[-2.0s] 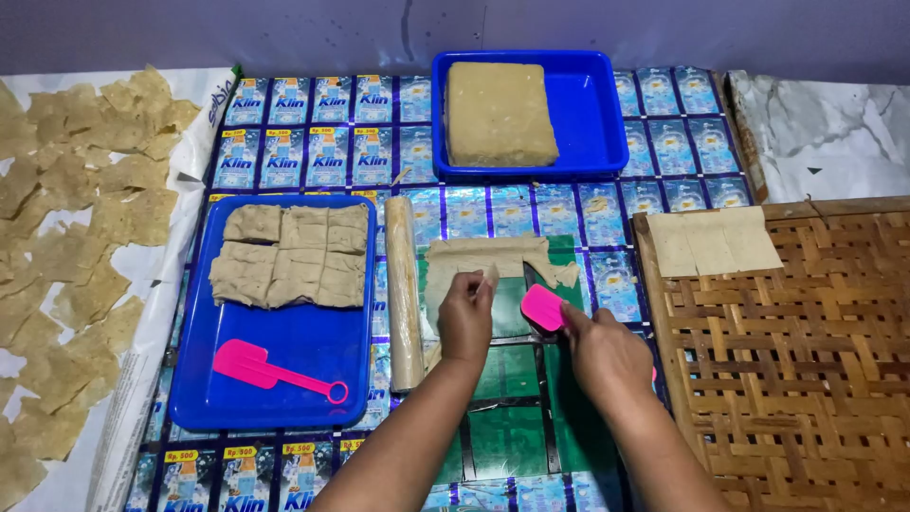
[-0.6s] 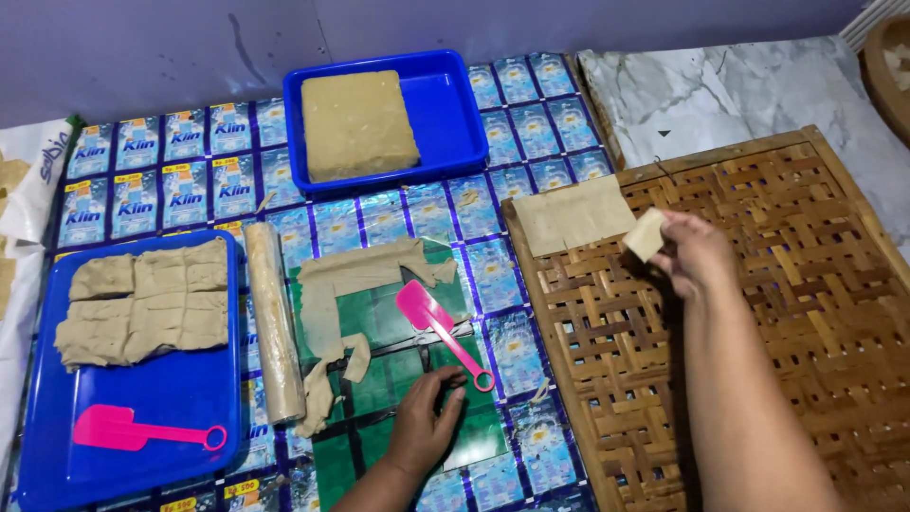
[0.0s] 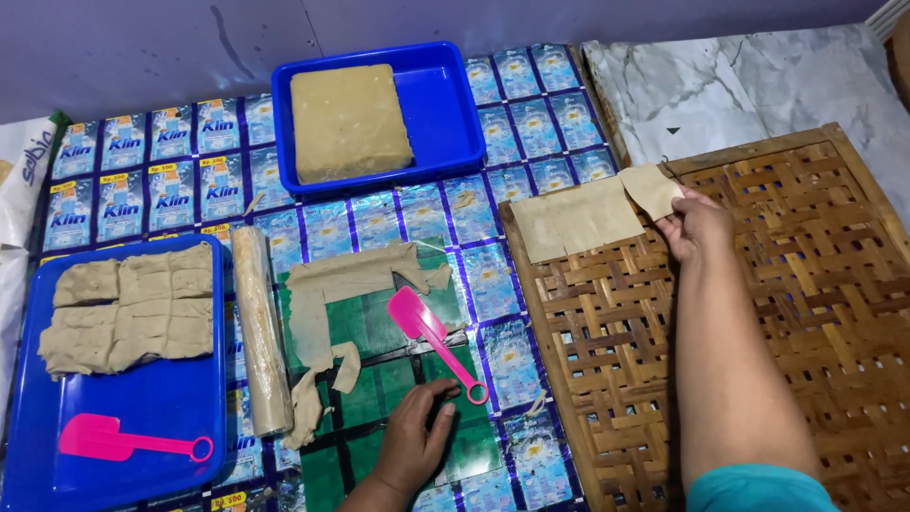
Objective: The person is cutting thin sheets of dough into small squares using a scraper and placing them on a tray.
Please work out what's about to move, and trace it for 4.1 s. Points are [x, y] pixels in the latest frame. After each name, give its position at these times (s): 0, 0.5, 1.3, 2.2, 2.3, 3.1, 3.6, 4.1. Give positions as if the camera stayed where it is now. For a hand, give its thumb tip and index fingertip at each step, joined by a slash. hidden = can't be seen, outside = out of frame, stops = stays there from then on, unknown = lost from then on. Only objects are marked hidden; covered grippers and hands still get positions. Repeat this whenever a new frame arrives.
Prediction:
pink plastic scraper: [432, 336] [432, 336] [432, 336] [405, 348] [404, 350] [435, 368] [427, 394] [427, 394]
ragged dough scrap: [304, 408] [304, 408] [304, 408] [304, 396] [308, 402] [379, 308] [379, 306] [371, 298]
left hand: [452, 409]/[453, 385] [454, 411]/[454, 388] [438, 388]/[448, 368] [309, 420]/[299, 388] [309, 411]/[296, 379] [370, 306]/[378, 289] [367, 323]/[379, 303] [340, 332]/[362, 307]
right hand: [682, 202]/[680, 192] [681, 211]/[677, 199] [513, 322]/[508, 316] [410, 381]/[419, 383] [398, 382]/[410, 398] [447, 388]/[463, 382] [389, 327]/[401, 326] [437, 287]/[439, 276]

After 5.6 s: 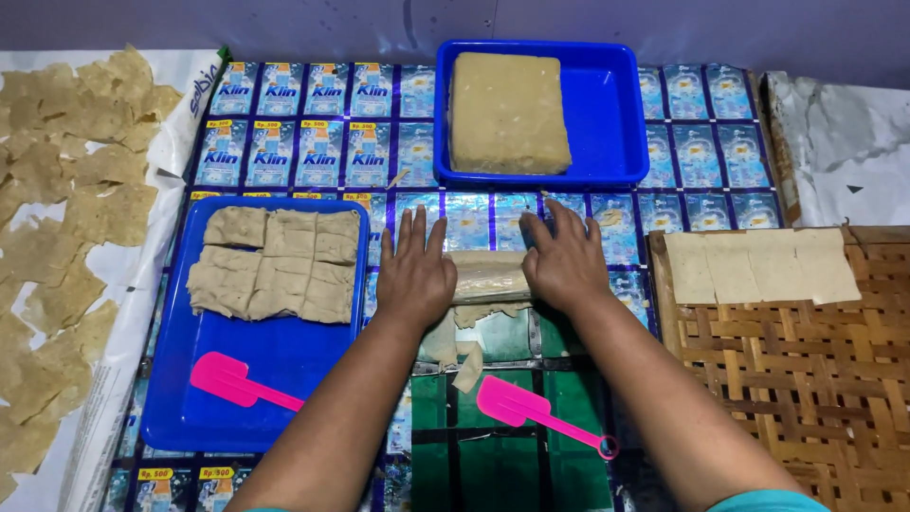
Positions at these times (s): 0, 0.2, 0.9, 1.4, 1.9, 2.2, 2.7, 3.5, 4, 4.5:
plastic-wrapped rolling pin: [492, 280] [491, 282] [488, 338] [487, 342] [483, 301] [481, 278] [477, 297] [479, 347] [477, 283] [480, 277]
left hand: [444, 259]/[441, 222] [444, 266]/[440, 228] [449, 338]/[436, 301] [453, 339]/[434, 304] [437, 273]/[429, 233] [431, 227]/[424, 185] [435, 282]/[429, 246] [435, 370]/[430, 330] [436, 252]/[423, 223] [432, 238]/[421, 200]
right hand: [535, 251]/[528, 219] [533, 260]/[528, 218] [531, 320]/[546, 281] [524, 321]/[545, 280] [517, 258]/[530, 221] [519, 215]/[535, 180] [513, 271]/[531, 240] [513, 351]/[536, 304] [506, 237]/[523, 203] [506, 220]/[525, 182]

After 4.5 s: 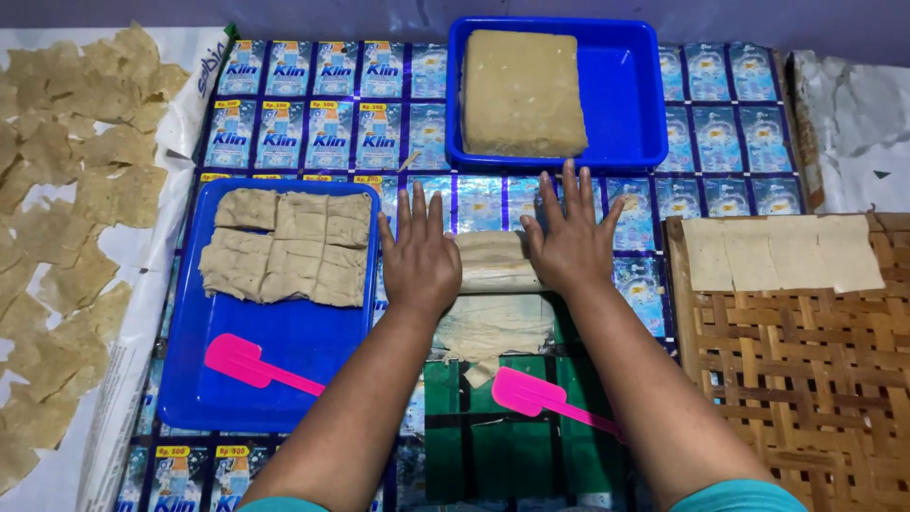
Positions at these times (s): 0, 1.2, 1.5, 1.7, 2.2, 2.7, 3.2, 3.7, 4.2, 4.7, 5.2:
pink plastic scraper: [552, 402] [536, 410] [560, 391] [590, 337] [579, 312] [542, 315] [514, 305] [588, 255] [560, 255] [508, 257] [574, 309]
plastic-wrapped rolling pin: [498, 276] [451, 278] [419, 277] [416, 295] stops
left hand: [447, 235]/[436, 195] [440, 360]/[402, 324] [427, 351]/[431, 324] [439, 370]/[433, 334] stops
right hand: [524, 217]/[544, 177] [558, 427]/[547, 388] [571, 400]/[570, 389] [599, 338]/[598, 337] [589, 315]/[591, 314] [544, 310]/[549, 314] [518, 310]/[520, 307] [596, 254]/[595, 257] [567, 252]/[567, 254] [508, 260]/[512, 256] [575, 318]/[587, 321]

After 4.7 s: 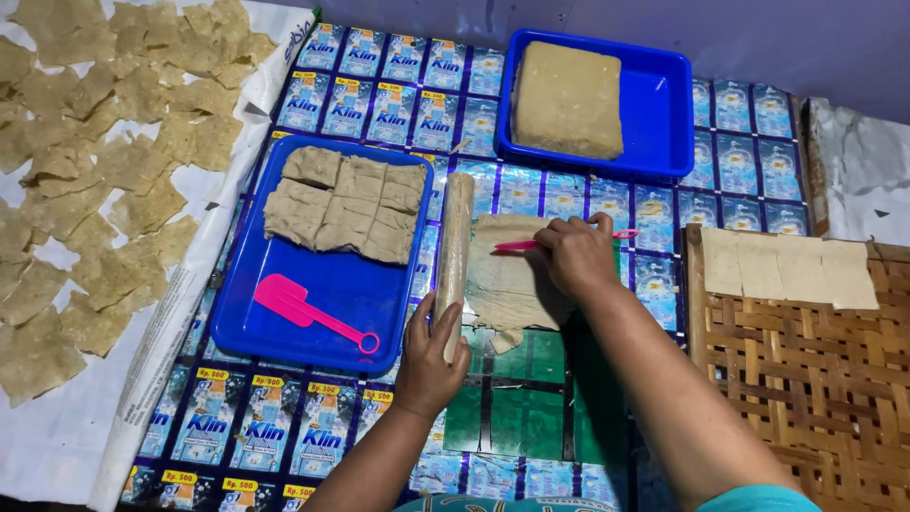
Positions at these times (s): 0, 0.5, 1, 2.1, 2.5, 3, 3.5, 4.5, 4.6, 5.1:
pink plastic scraper: [540, 243] [598, 295] [578, 320] [513, 306] [504, 304] [506, 258] [603, 327] [519, 334] [522, 311] [510, 279]
right hand: [538, 249]/[543, 246] [597, 306]/[606, 313] [575, 336]/[582, 341] [514, 321]/[522, 325] [506, 319]/[514, 324] [504, 273]/[513, 277] [604, 336]/[609, 347] [521, 362]/[529, 362] [522, 335]/[531, 340] [510, 296]/[516, 304]

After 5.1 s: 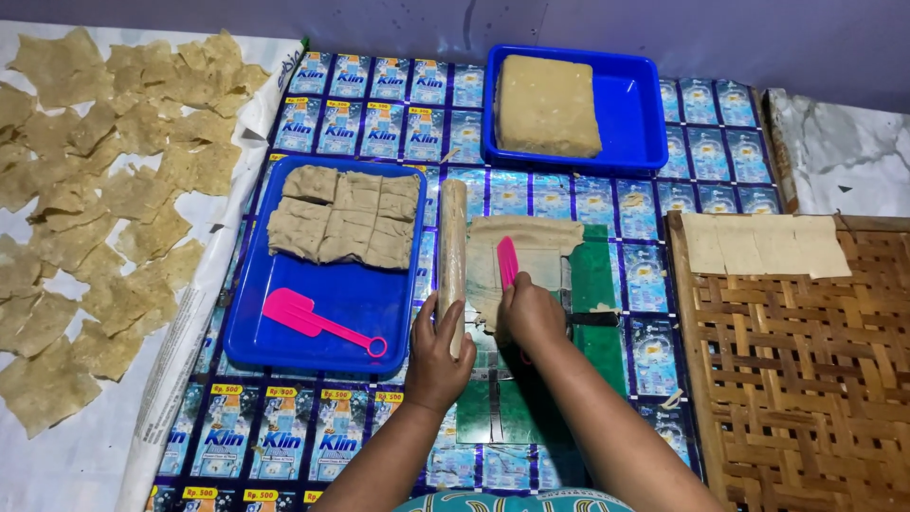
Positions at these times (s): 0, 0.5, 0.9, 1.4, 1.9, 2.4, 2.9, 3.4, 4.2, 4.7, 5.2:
pink plastic scraper: [509, 273] [506, 292] [531, 319] [586, 312] [588, 258] [587, 297] [583, 282] [584, 284] [580, 296] [578, 297] [537, 288]
left hand: [465, 335]/[464, 301] [465, 336]/[463, 302] [465, 336]/[463, 303] [465, 336]/[463, 303] [464, 336]/[462, 304] [462, 334]/[464, 306] [488, 316]/[491, 294] [523, 279]/[529, 274] [517, 258]/[525, 261] [514, 261]/[523, 263] [494, 249]/[522, 265]
right hand: [510, 289]/[517, 297] [506, 312]/[512, 318] [539, 343]/[539, 339] [603, 324]/[589, 310] [604, 272]/[595, 266] [589, 310]/[594, 312] [586, 292]/[592, 294] [589, 293]/[594, 297] [574, 304]/[577, 314] [561, 307]/[564, 318] [547, 322]/[549, 315]

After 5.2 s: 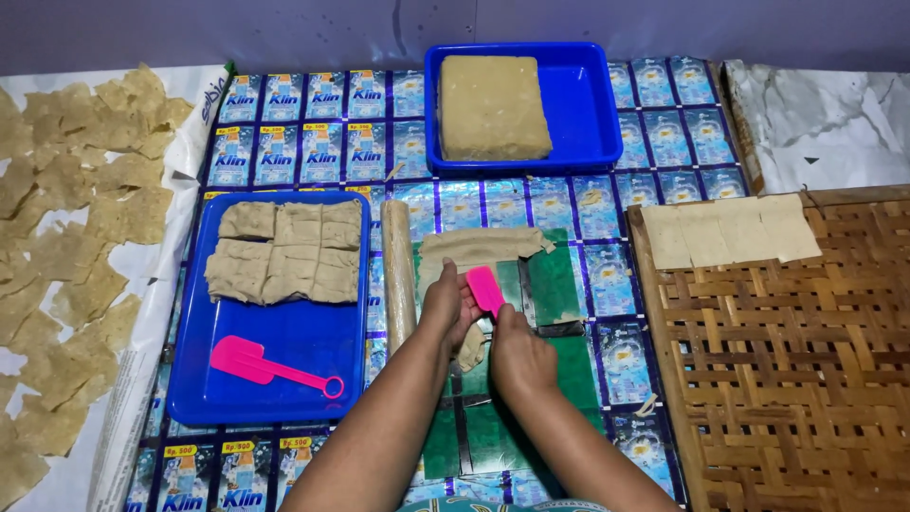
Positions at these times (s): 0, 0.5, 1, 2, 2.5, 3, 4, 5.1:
pink plastic scraper: [489, 297] [538, 308] [536, 312] [502, 304] [498, 295] [516, 297] [523, 309] [527, 317]
thin dough square: [468, 280] [492, 281] [504, 284] [484, 278] [478, 283] [445, 288] [693, 334] [842, 214]
left hand: [444, 261]/[478, 272] [447, 256]/[478, 272] [463, 256]/[491, 268] [465, 261]/[482, 274] [466, 267]/[465, 277] [432, 276]/[432, 274] [564, 356]/[562, 324] [558, 383]/[564, 348]
right hand: [502, 332]/[505, 324] [537, 336]/[543, 325] [536, 327]/[530, 334] [504, 332]/[512, 335] [498, 327]/[510, 328] [519, 316]/[525, 305] [722, 333]/[718, 328] [855, 235]/[868, 229]

